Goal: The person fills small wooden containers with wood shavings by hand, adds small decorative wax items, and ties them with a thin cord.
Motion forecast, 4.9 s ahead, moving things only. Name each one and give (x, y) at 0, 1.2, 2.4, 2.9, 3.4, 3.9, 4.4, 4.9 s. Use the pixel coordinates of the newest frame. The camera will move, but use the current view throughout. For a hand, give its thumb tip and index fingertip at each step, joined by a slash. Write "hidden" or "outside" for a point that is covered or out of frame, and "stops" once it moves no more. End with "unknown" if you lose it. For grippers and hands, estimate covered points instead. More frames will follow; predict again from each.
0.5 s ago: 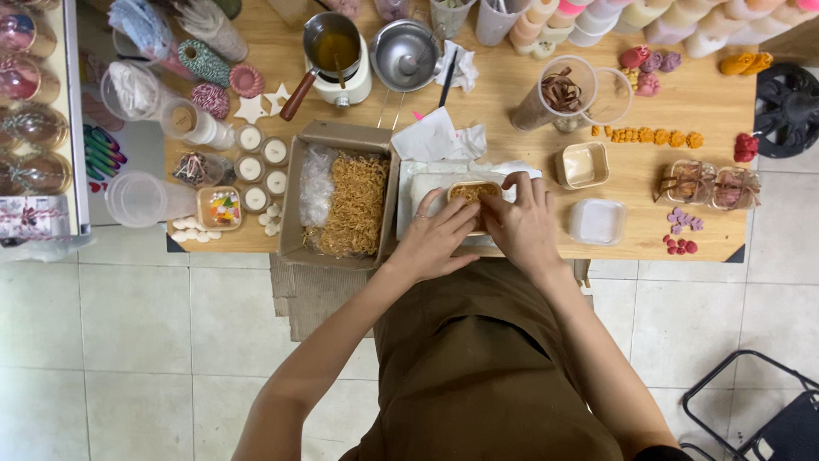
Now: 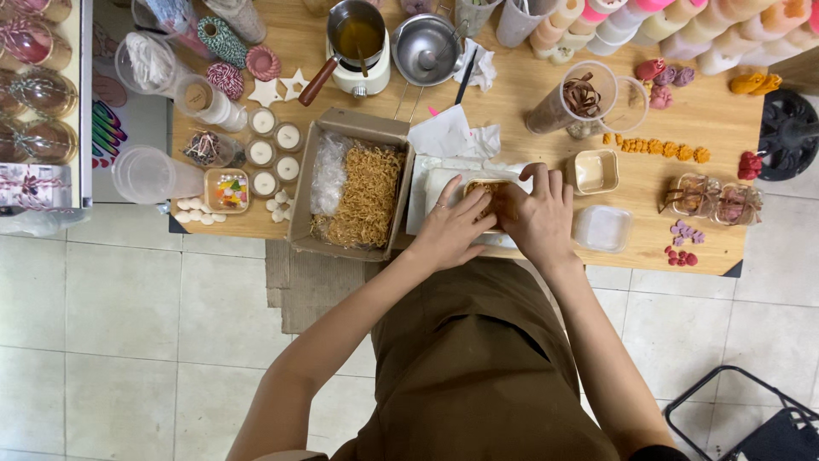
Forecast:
clump of wood shavings: hidden (322, 222) (495, 213) (493, 207) (486, 207) (499, 208) (485, 210) (495, 207)
left hand: (483, 248)/(490, 216) (306, 254)/(264, 223) (490, 215)/(481, 201) (482, 216)/(473, 191) (477, 225)/(486, 211) (475, 220)/(489, 201) (469, 220)/(472, 215) (481, 219)/(480, 208)
right hand: (501, 213)/(503, 194) (333, 222)/(327, 214) (518, 222)/(520, 209) (503, 206)/(516, 187) (501, 215)/(504, 201) (517, 213)/(518, 193) (502, 216)/(500, 200) (536, 210)/(542, 200)

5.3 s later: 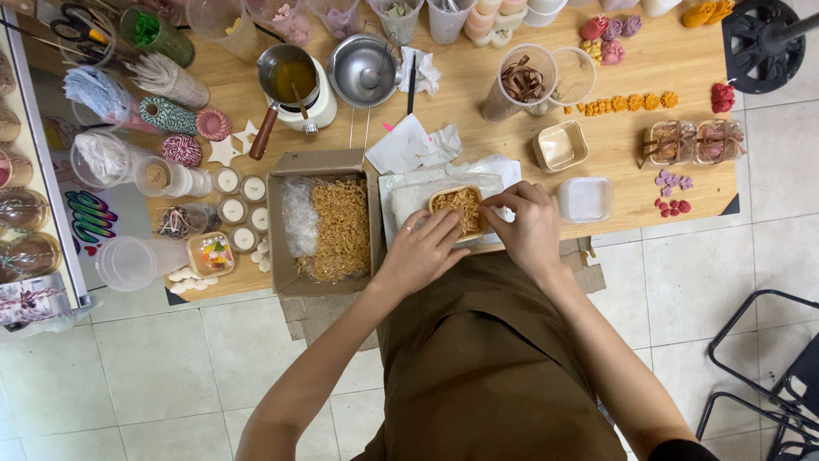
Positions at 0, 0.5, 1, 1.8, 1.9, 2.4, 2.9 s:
small square wooden container: (457, 213) (460, 212) (451, 214) (462, 210) (470, 210) (454, 224) (551, 206)
clump of wood shavings: (458, 210) (462, 211) (448, 212) (457, 210) (461, 212) (447, 224) hidden
left hand: (467, 253)/(456, 227) (471, 252)/(457, 224) (452, 240)/(439, 222) (447, 229)/(445, 208) (451, 227)/(446, 209) (445, 245)/(429, 208) (596, 216)/(589, 170)
right hand: (485, 210)/(490, 203) (479, 212)/(476, 201) (465, 223)/(456, 200) (477, 217)/(471, 201) (479, 216)/(475, 201) (742, 153)/(752, 133) (710, 152)/(720, 110)

